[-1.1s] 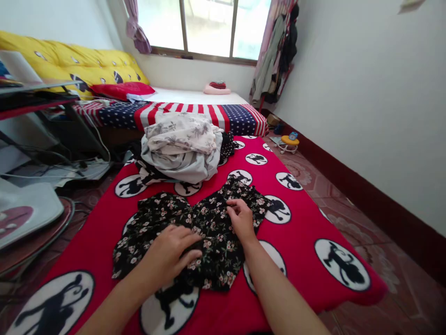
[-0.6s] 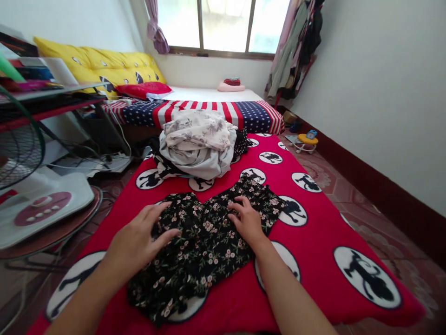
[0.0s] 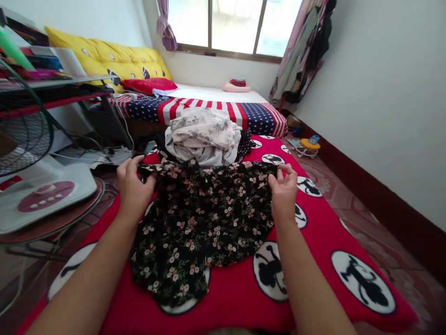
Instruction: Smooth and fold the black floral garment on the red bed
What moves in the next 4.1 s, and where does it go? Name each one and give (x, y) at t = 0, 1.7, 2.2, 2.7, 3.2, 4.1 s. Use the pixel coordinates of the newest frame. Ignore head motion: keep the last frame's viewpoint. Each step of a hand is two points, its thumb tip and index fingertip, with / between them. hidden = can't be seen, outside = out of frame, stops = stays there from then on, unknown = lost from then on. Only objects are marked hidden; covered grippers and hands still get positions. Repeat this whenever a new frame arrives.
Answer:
black floral garment: (206, 219) (210, 240) (214, 240) (219, 232) (221, 228) (215, 231)
left hand: (158, 172)/(146, 158) (154, 219)/(153, 210) (194, 189)/(196, 188) (210, 202)/(210, 191) (191, 185)/(187, 177) (181, 183)/(183, 177)
right hand: (272, 176)/(280, 168) (288, 211)/(290, 201) (255, 193)/(254, 193) (264, 187)/(270, 180) (263, 165)/(266, 164) (236, 195)/(232, 191)

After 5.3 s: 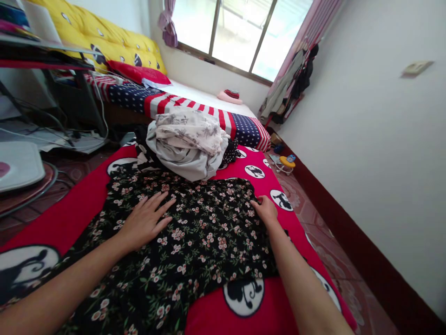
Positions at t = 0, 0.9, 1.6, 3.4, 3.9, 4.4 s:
left hand: (170, 217)/(175, 200) (171, 217)/(175, 200) (171, 217)/(175, 200) (100, 214)/(94, 191) (112, 292)/(112, 296) (130, 240)/(133, 227)
right hand: (252, 199)/(255, 196) (229, 204)/(229, 196) (282, 216)/(280, 213) (202, 217)/(203, 203) (195, 227)/(193, 219) (251, 229)/(249, 224)

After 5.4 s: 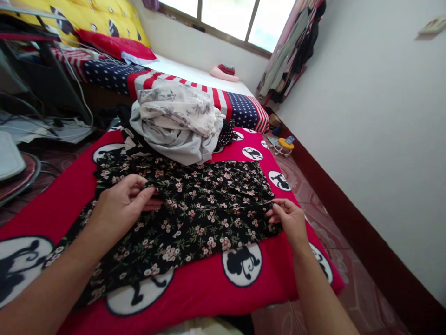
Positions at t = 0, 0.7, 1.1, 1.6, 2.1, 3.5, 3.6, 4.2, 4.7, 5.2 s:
black floral garment: (180, 214) (175, 207) (177, 210) (177, 209) (176, 206) (176, 206) (176, 206) (182, 210) (194, 210) (192, 211)
left hand: (158, 188)/(151, 191) (199, 233)/(206, 217) (199, 233)/(206, 217) (199, 233)/(207, 216) (199, 233)/(207, 215) (200, 233)/(207, 216) (200, 233)/(207, 215) (200, 233)/(207, 215) (185, 244)/(194, 229) (80, 254)/(78, 256)
right hand: (271, 203)/(272, 203) (269, 205)/(265, 202) (264, 183)/(268, 186) (263, 166)/(265, 162) (250, 162)/(255, 156) (277, 197)/(276, 190) (282, 196)/(283, 191) (267, 194)/(268, 195) (221, 204)/(219, 203) (217, 203)/(219, 205)

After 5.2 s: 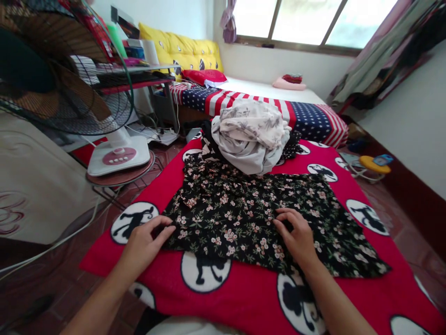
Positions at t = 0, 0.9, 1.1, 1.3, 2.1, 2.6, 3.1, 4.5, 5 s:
black floral garment: (251, 220) (245, 214) (247, 214) (247, 215) (244, 215) (241, 214) (243, 214) (241, 212) (232, 209)
left hand: (173, 226)/(170, 227) (196, 180)/(201, 178) (202, 163)/(209, 161) (238, 229)/(251, 233) (209, 214)/(204, 203) (208, 214)/(204, 205) (203, 208)/(202, 208) (201, 220)/(203, 214) unknown
right hand: (276, 219)/(278, 222) (251, 208)/(249, 207) (254, 205)/(254, 201) (270, 202)/(265, 195) (308, 185)/(303, 178) (312, 210)/(299, 202) (309, 194)/(309, 194) (363, 240)/(346, 225) (383, 253)/(370, 251)

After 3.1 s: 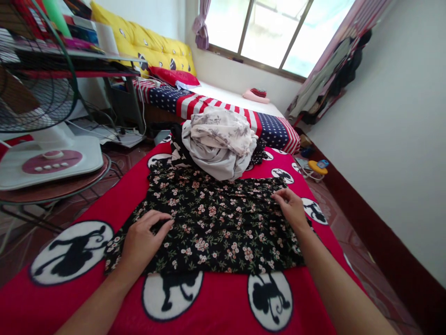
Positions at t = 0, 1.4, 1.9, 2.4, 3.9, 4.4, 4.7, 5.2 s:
black floral garment: (215, 221) (213, 220) (205, 217) (203, 217) (205, 217) (213, 222) (222, 224) (221, 225)
left hand: (171, 220)/(171, 221) (168, 235)/(171, 227) unknown
right hand: (273, 197)/(273, 197) (312, 233)/(300, 222) (325, 241)/(316, 240) (309, 226)/(312, 230) (326, 222)/(326, 228) (282, 227)/(280, 221) (265, 240)/(262, 237) (188, 285)/(182, 270)

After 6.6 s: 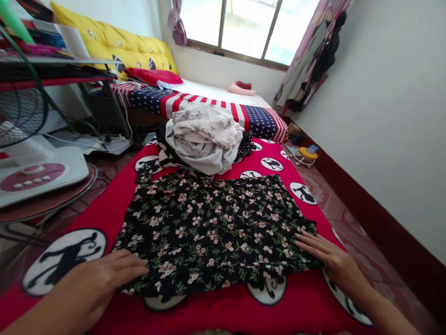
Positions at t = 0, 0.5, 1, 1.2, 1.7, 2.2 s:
left hand: (113, 285)/(149, 275) (169, 210)/(176, 196) (173, 168)/(174, 173) (172, 161)/(175, 167) (175, 179)/(175, 169) (165, 212)/(176, 208)
right hand: (327, 260)/(294, 244) (259, 216)/(254, 210) (247, 200)/(244, 202) stops

